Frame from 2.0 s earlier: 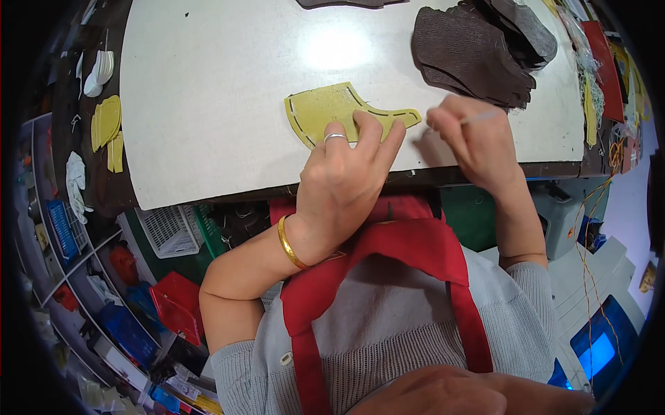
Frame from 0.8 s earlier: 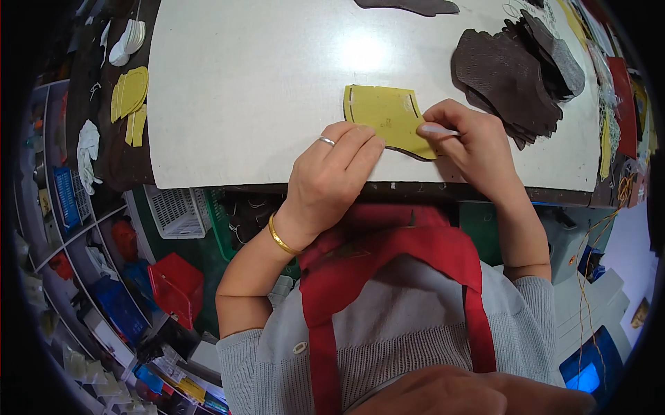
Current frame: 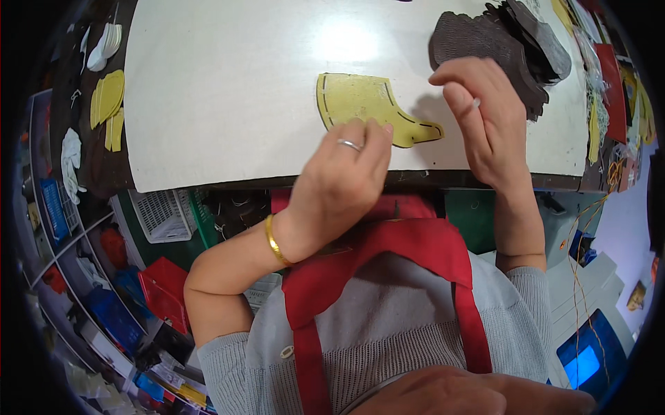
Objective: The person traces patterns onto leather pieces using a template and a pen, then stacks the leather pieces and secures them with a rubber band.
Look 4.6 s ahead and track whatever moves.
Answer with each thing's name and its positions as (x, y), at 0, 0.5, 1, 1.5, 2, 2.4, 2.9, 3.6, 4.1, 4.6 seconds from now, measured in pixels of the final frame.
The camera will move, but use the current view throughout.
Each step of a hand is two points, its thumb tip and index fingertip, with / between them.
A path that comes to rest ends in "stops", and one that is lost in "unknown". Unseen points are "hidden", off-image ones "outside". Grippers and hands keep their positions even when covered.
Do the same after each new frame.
silver marking pen: (473, 105) (389, 41) (478, 128) (486, 147) (394, 105) (387, 80) (431, 96) (453, 103) (456, 123) (449, 112)
left hand: (367, 159)/(388, 129) (380, 162)/(402, 138) (377, 161)/(411, 142) (376, 158)/(412, 140) (374, 151)/(385, 140) (359, 143)/(377, 125) (351, 141)/(368, 115) (362, 142)/(393, 120) (375, 143)/(425, 129) (381, 153)/(415, 132)
right hand: (430, 94)/(433, 83) (357, 62)/(361, 50) (438, 115)/(449, 118) (456, 130)/(462, 136) (397, 125)/(413, 113) (400, 100)/(408, 90) (412, 112)/(410, 102) (439, 122)/(442, 113) (456, 120)/(453, 116) (417, 112)/(423, 107)

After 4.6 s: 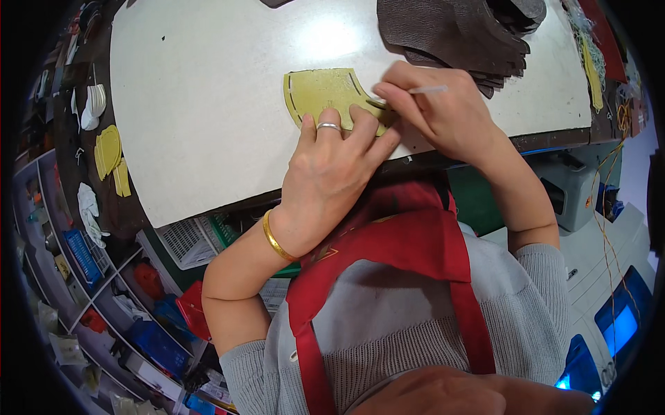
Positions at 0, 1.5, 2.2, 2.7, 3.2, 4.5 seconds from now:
yellow pattern template: (327, 96) (458, 16) (440, 40) (335, 67) (361, 179) (387, 41)
silver marking pen: (418, 91) hidden (508, 61) (469, 69) (417, 84) hidden
brown leather piece: (276, 3) outside (296, 109) (314, 135) (314, 135) (330, 125)
left hand: (362, 149)/(391, 120) (292, 19)/outside (250, 140)/(257, 130) (354, 167)/(301, 85) (353, 165)/(367, 139) (328, 157)/(331, 144)
right hand: (382, 100)/(389, 92) (499, 30)/(497, 28) (479, 56)/(473, 45) (389, 68)/(370, 59) (375, 108)/(364, 89) (449, 48)/(438, 37)

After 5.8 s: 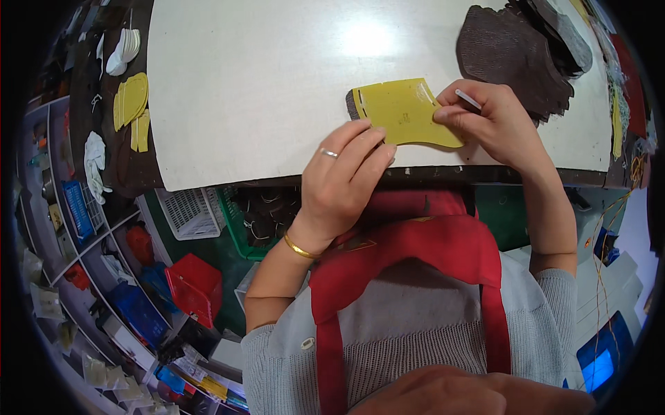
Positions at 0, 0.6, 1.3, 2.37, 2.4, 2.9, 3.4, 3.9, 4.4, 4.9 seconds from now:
yellow pattern template: (403, 112) (394, 110) (394, 109) (389, 113) (387, 112) (384, 109) (390, 107) (397, 110) (567, 50) (595, 116)
silver marking pen: (469, 100) (459, 92) (546, 101) (465, 86) (468, 97) (486, 150) (510, 131) (429, 97) (522, 90) (576, 94)
brown leather piece: (352, 105) (435, 142) hidden hidden hidden hidden hidden hidden (491, 71) hidden
stack of brown leather pieces: (509, 57) (509, 57) (509, 57) (509, 57) (509, 57) (509, 57) (509, 57) (509, 57) (548, 75) (552, 80)
left hand: (383, 160)/(389, 150) (385, 156)/(398, 133) (399, 161)/(423, 130) (435, 159)/(438, 136) (433, 158)/(437, 136) (406, 154)/(446, 129) (415, 151)/(448, 127) (402, 145)/(422, 128) (452, 79)/(489, 57) (469, 74)/(492, 72)
right hand: (443, 111)/(444, 108) (440, 109)/(445, 107) (502, 90)/(498, 78) (429, 88)/(441, 85) (434, 95)/(449, 91) (459, 130)/(477, 132) (484, 119)/(486, 121) (445, 115)/(457, 108) (591, 103)/(590, 98) (566, 87)/(564, 82)

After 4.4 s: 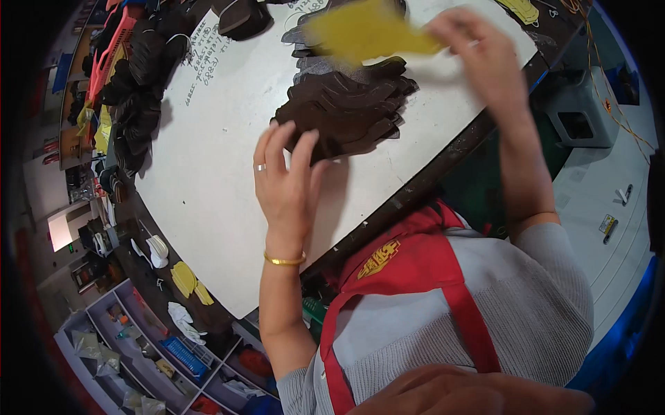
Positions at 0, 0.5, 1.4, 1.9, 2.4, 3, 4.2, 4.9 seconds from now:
yellow pattern template: (364, 29) (462, 33) stops
silver marking pen: (362, 121) (419, 45) (381, 176) (386, 105) (388, 39) (340, 106) hidden hidden
stack of brown leather pieces: (341, 110) (351, 107) (349, 181) (432, 124) (292, 121) (276, 115) (306, 125) (280, 161)
stack of gray-brown leather pieces: (306, 31) (306, 31) (306, 31) (365, 61) (341, 31) (325, 115) hidden hidden
white rubber band: hidden hidden hidden (291, 29) (291, 29) (291, 29) (298, 33) (329, 67)
left hand: (320, 164)/(313, 136) (323, 152)/(330, 138) (325, 189)/(336, 153) (393, 140)/(392, 101) (299, 159)/(268, 131) (303, 151)/(285, 115) (339, 163)/(258, 115) (228, 209)/(282, 143)
right hand: (433, 37)/(432, 30) (400, 59)/(402, 49) (375, 153)/(357, 137) (374, 57)/(374, 41) (388, 51)/(385, 11) (330, 128)/(314, 69) (313, 31)/(314, 29) (324, 127)/(323, 123)

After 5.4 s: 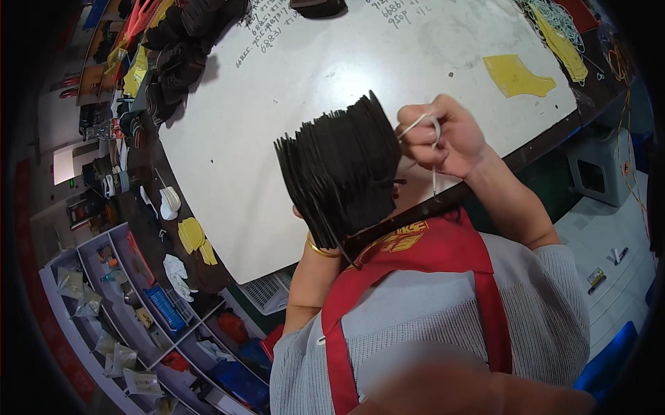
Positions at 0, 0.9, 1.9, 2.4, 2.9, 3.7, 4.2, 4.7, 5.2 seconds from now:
silver marking pen: hidden hidden hidden hidden hidden hidden (385, 142) (411, 111) (445, 68)
stack of brown leather pieces: (340, 171) (344, 133) (329, 148) (387, 173) (347, 172) (358, 146) (339, 125) (338, 129) (339, 150)
white rubber band: (426, 133) (325, 164) (352, 178) (376, 228) (362, 212) (340, 162) (322, 128) (333, 141) (329, 141)
left hand: (332, 167)/(364, 153) (368, 158)/(302, 99) (315, 184)/(327, 143) (361, 210)/(384, 157) (339, 210)/(366, 150) (369, 165)/(339, 137) (345, 139)/(296, 120) (356, 163)/(304, 119) (345, 161)/(312, 121)
right hand: (418, 103)/(424, 126) (383, 195)/(368, 189) (415, 174)/(426, 179) (338, 90)/(353, 100) (443, 183)/(384, 77) (405, 216)/(401, 203) (349, 144)/(345, 128) (366, 161)/(366, 162) (496, 6)/outside

